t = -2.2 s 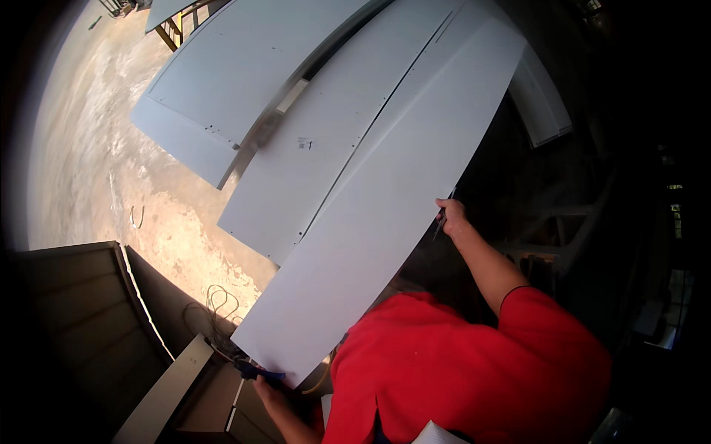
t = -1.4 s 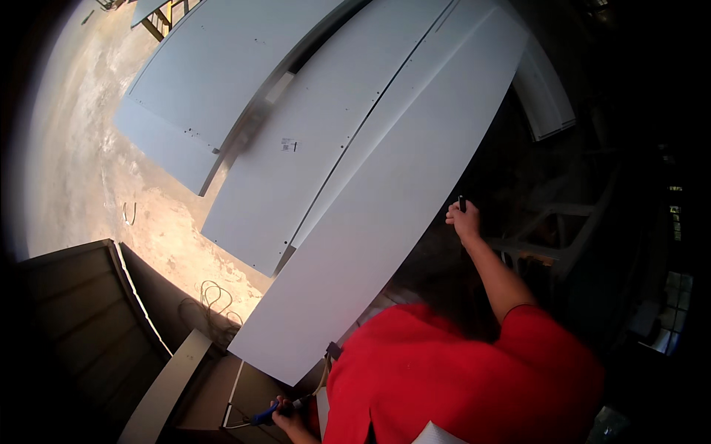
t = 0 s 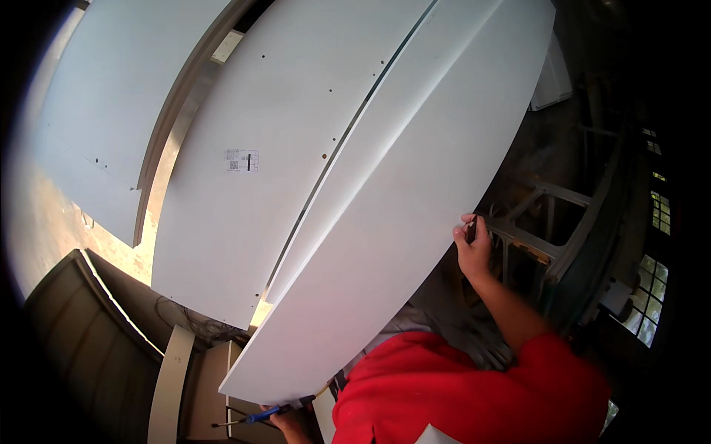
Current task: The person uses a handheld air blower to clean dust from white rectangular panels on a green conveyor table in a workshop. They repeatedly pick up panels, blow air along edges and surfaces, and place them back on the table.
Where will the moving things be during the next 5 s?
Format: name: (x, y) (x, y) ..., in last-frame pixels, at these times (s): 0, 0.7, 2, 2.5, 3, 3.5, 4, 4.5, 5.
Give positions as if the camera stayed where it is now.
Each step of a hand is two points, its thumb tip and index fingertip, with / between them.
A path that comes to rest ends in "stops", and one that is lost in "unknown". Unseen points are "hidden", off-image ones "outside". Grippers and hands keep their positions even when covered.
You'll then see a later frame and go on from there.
blue and black air blow gun: (267, 414) (286, 430) (210, 353) (173, 306) (160, 281) (303, 371) (440, 361) (508, 364) (497, 396)
flat dark scraper blade: (471, 230) (464, 243) (409, 156) (391, 52) (407, 139) (410, 316) (418, 353) (427, 377) (416, 416)
long white panel: (405, 205) (392, 216) (347, 128) (310, 56) (320, 41) (333, 54) (333, 54) hidden hidden
left hand: (269, 402)/(257, 392) (282, 421)/(258, 413) (205, 349)/(206, 336) (174, 297)/(175, 286) (169, 272)/(167, 260) (310, 377)/(314, 348) (433, 371)/(434, 367) (500, 370)/(501, 366) (492, 399)/(493, 397)
right hand: (455, 230)/(462, 221) (457, 219)/(461, 216) (396, 160)/(413, 153) (384, 57)/(401, 53) (393, 145)/(410, 124) (399, 319)/(410, 309) (413, 358)/(409, 356) (427, 377)/(419, 376) (421, 413)/(412, 415)

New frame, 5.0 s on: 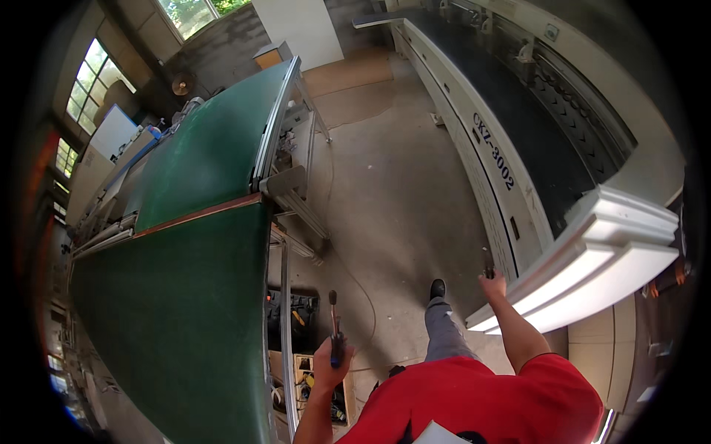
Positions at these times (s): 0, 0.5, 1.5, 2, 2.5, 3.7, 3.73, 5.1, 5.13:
blue and black air blow gun: (337, 346) (352, 188) (337, 57) (336, 34) hidden (239, 74) (237, 76) (186, 116) (186, 116)
flat dark scraper blade: (489, 266) (531, 158) hidden hidden hidden hidden hidden hidden hidden
left hand: (351, 348)/(344, 341) (363, 191)/(359, 190) (343, 53)/(344, 57) (335, 35)/(329, 37) (302, 48)/(298, 52) (234, 90)/(235, 91) (234, 91)/(235, 92) (209, 117)/(210, 119) (208, 117)/(209, 119)
right hand: (480, 276)/(493, 269) (521, 166)/(531, 161) (369, 60)/(364, 54) (341, 42)/(336, 39) outside (239, 72)/(244, 74) (237, 74)/(242, 76) (183, 116)/(187, 117) (184, 115)/(188, 116)

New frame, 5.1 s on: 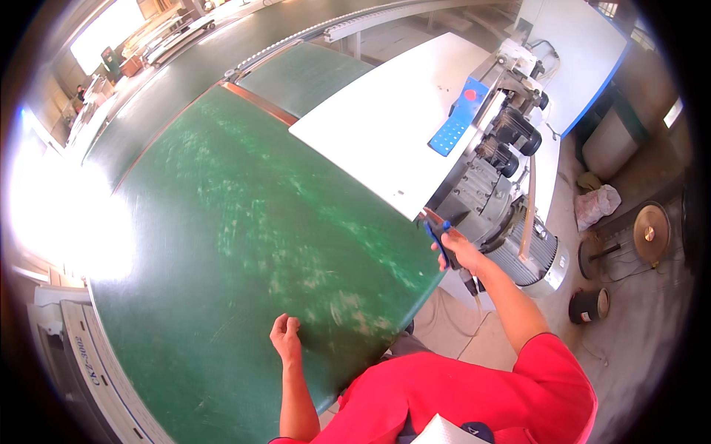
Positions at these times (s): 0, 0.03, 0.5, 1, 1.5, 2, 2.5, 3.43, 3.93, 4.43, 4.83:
blue and black air blow gun: (442, 242) (443, 242) (451, 276) (435, 298) (428, 294) (434, 239) (466, 212) (498, 207) (493, 224) (499, 241) (499, 268)
wide white panel: (389, 120) (389, 120) (389, 120) (349, 166) (341, 177) (351, 167) (371, 157) (334, 175) (318, 185) (299, 210) (283, 221)
left hand: (293, 316)/(292, 313) (293, 313)/(293, 311) (292, 234)/(284, 224) (257, 179)/(243, 171) (249, 202)/(235, 194) (361, 239)/(343, 218) (308, 249)/(285, 240) (308, 123)/(287, 116) (282, 107)/(263, 103) (285, 113)/(270, 119) (320, 126)/(309, 122)
right hand: (446, 232)/(440, 246) (444, 236)/(438, 251) (457, 272)/(445, 284) (440, 303)/(431, 310) (432, 294)/(425, 304) (445, 224)/(441, 240) (472, 210)/(467, 224) (502, 200)/(491, 220) (501, 219)/(483, 238) (508, 241)/(486, 248) (506, 270)/(489, 272)

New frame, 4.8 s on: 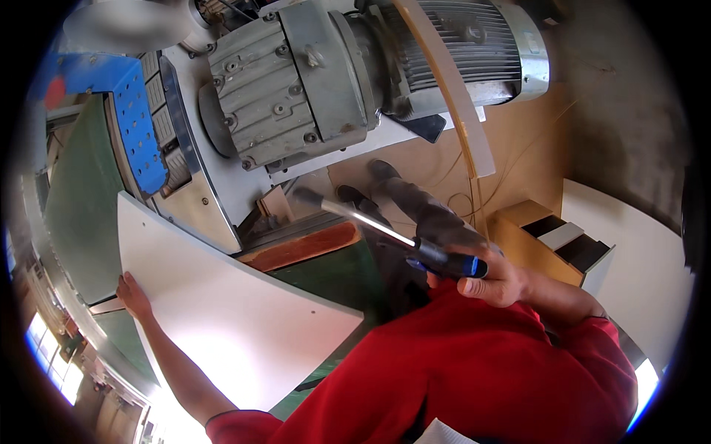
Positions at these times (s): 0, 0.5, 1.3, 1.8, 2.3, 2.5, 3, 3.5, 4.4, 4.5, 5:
blue and black air blow gun: (444, 261) (436, 319) (427, 319) (432, 310) (419, 319) (410, 344) (324, 210) (236, 235) (358, 251) (319, 214) (180, 205)
wide white panel: (228, 327) (252, 396) outside stops
left hand: (127, 273)/(123, 274) (243, 361)/(229, 359) (324, 360)/(312, 368) (327, 355)/(316, 363) (299, 353)/(288, 360) (297, 354)/(283, 359) (306, 367)/(291, 370) (301, 373)/(290, 376) (196, 308)/(185, 313) (205, 320)/(195, 325) (239, 355)/(229, 358)
right hand: (460, 293)/(431, 276) (465, 324)/(437, 306) (460, 326)/(430, 305) (459, 322)/(455, 303) (446, 330)/(444, 310) (434, 354)/(435, 336) (308, 216)/(321, 220) (228, 243)/(254, 239) (355, 259)/(368, 252) (316, 223)/(333, 225) (177, 208)/(203, 213)

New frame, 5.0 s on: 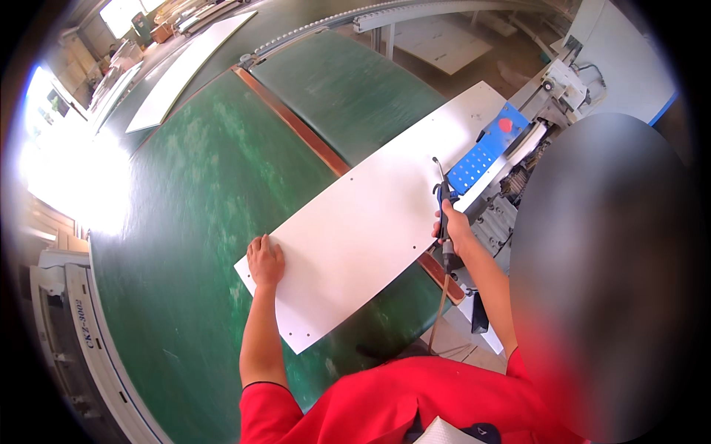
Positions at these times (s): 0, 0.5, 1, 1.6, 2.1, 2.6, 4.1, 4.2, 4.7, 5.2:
blue and black air blow gun: (444, 202) (467, 277) (473, 281) (463, 273) (455, 292) (446, 322) (337, 350) (334, 350) (352, 357) (353, 360)
narrow white panel with drilled holes: (372, 216) (328, 253) (334, 251) (328, 218) (308, 242) (244, 254) (113, 277) stops
left hand: (276, 247)/(265, 236) (240, 275)/(231, 265) (298, 232)/(283, 215) (271, 206)/(254, 196) (255, 211)/(242, 206) (372, 198)/(355, 183) (212, 362)/(198, 360) (220, 342)/(205, 339) (237, 304)/(226, 293) (247, 295)/(243, 288)
right hand: (445, 201)/(437, 215) (468, 270)/(459, 283) (477, 277)/(465, 287) (466, 266)/(457, 278) (456, 294)/(448, 303) (450, 329)/(441, 329) (338, 361)/(337, 356) (337, 362)/(336, 357) (352, 369)/(352, 360) (357, 373)/(362, 378)

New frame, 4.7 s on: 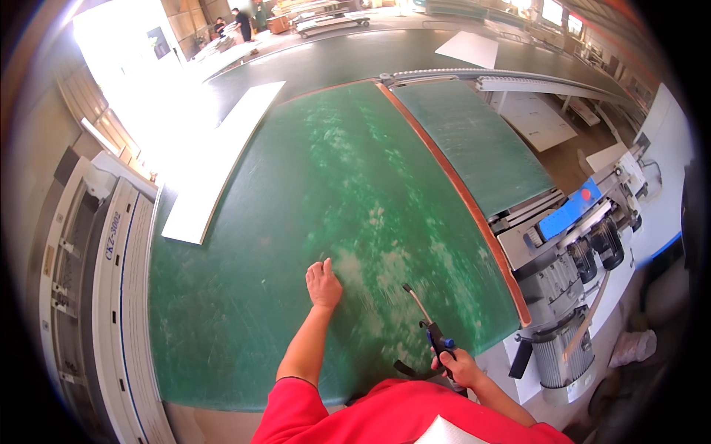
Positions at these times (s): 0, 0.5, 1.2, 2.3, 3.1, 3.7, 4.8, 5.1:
blue and black air blow gun: (440, 344) (439, 347) (447, 350) (432, 360) (454, 339) (493, 327) (525, 323) (500, 321)
narrow white panel with corner holes: (607, 158) (607, 158) (607, 158) (607, 158) (607, 158) (607, 158) (526, 226) (515, 224)
left hand: (332, 274)/(327, 260) (344, 270)/(343, 262) (358, 270)/(346, 256) (350, 263)/(341, 255) (361, 266)/(352, 257) (363, 260)/(352, 249) (412, 241)/(402, 225) (416, 240)/(409, 224)
right hand: (442, 352)/(434, 350) (442, 358)/(439, 368) (448, 359)/(440, 359) (440, 365)/(431, 371) (458, 342)/(446, 347) (496, 325)/(487, 332) (525, 326)/(513, 330) (501, 321)/(493, 329)

